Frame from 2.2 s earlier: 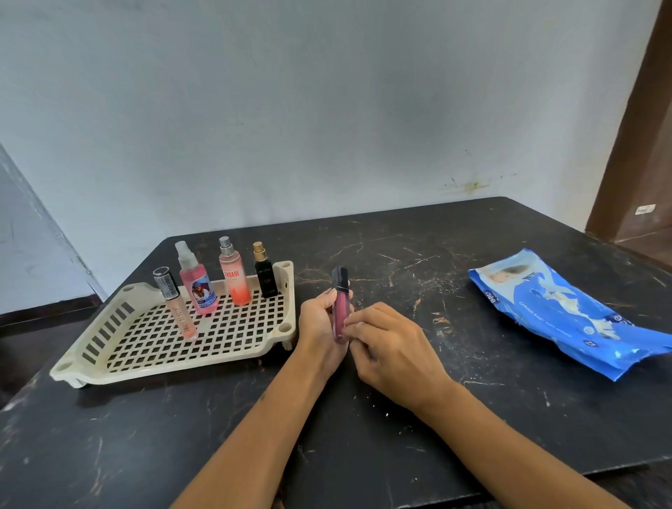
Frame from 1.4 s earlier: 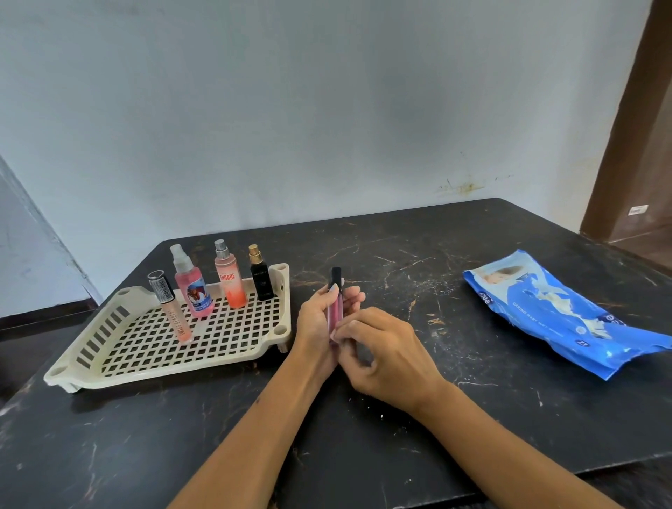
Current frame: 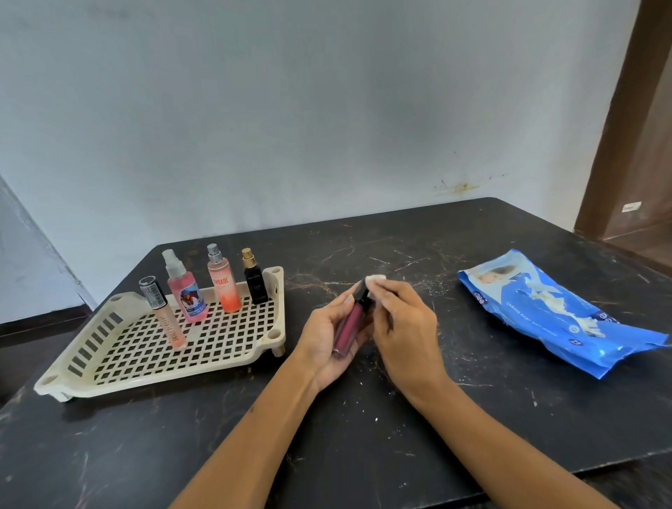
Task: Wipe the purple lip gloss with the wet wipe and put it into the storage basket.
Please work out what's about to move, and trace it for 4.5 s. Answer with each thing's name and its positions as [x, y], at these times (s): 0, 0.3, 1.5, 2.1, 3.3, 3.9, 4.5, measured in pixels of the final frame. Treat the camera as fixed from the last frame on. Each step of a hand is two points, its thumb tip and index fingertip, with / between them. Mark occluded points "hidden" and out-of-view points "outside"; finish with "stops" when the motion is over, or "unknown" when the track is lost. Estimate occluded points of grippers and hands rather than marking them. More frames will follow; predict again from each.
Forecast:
purple lip gloss with black cap: [353, 320] [353, 317] [356, 313] [364, 309] [342, 302] [340, 308] [347, 312]
small white wet wipe: [375, 281] [375, 279] [366, 288] [380, 281] [348, 347] [343, 310] [355, 302]
left hand: [355, 301]/[375, 284] [354, 299]/[374, 283] [335, 277]/[365, 293] [374, 298]/[370, 302] [333, 292]/[355, 296] [342, 289]/[371, 302] [351, 279]/[373, 289]
right hand: [377, 303]/[368, 279] [379, 301]/[370, 277] [376, 306]/[373, 283] [388, 293]/[381, 278] [339, 344]/[330, 341] [347, 320]/[339, 313] [357, 311]/[351, 302]

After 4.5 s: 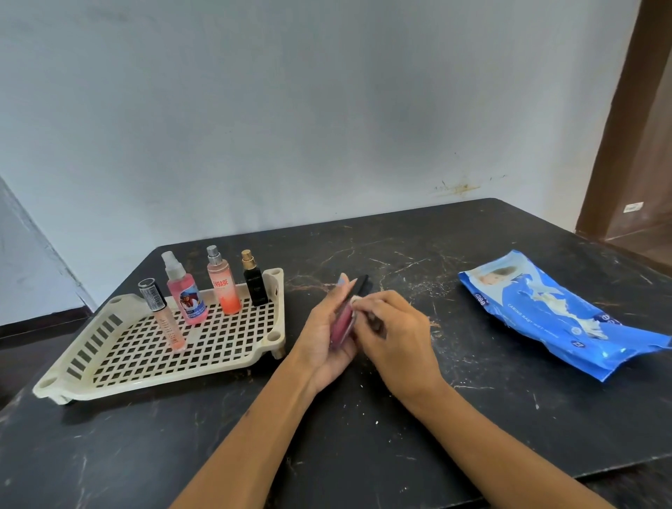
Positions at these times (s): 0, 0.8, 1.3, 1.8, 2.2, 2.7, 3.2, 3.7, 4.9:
purple lip gloss with black cap: [346, 314] [358, 320] [356, 317] [344, 313] [347, 316] [352, 319] [348, 315] [331, 304] [221, 310]
small white wet wipe: [355, 304] [381, 285] [381, 286] [349, 311] [353, 310] [374, 291] [361, 302] [328, 352] [333, 338]
left hand: [351, 281]/[373, 291] [364, 306]/[387, 298] [361, 303]/[384, 300] [349, 296]/[372, 304] [350, 300]/[369, 304] [355, 301]/[376, 300] [348, 295]/[371, 298] [332, 269]/[349, 300] [246, 305]/[235, 292]
right hand: [357, 313]/[351, 304] [388, 290]/[382, 274] [387, 293]/[380, 278] [353, 320]/[346, 310] [357, 313]/[352, 304] [377, 300]/[370, 281] [365, 304]/[356, 288] [338, 356]/[326, 352] [343, 344]/[330, 339]

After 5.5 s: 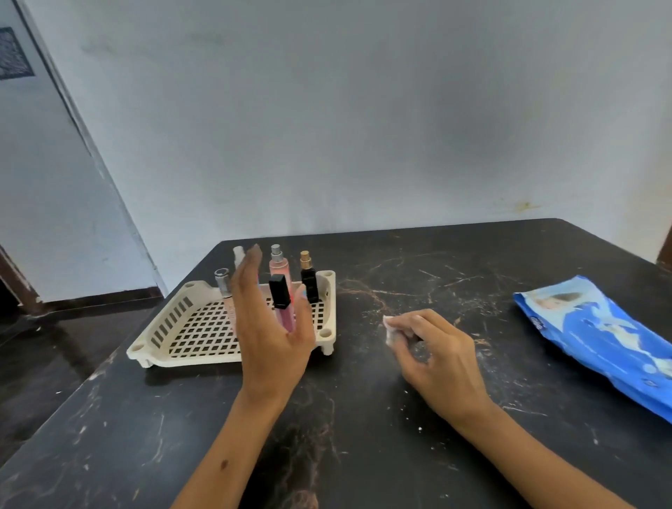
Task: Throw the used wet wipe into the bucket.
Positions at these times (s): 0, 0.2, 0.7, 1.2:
small white wet wipe: [390, 330] [429, 347] outside outside
left hand: [299, 286]/[260, 249] [388, 344]/[389, 305] outside outside
right hand: [394, 332]/[388, 322] [432, 351]/[428, 335] outside outside

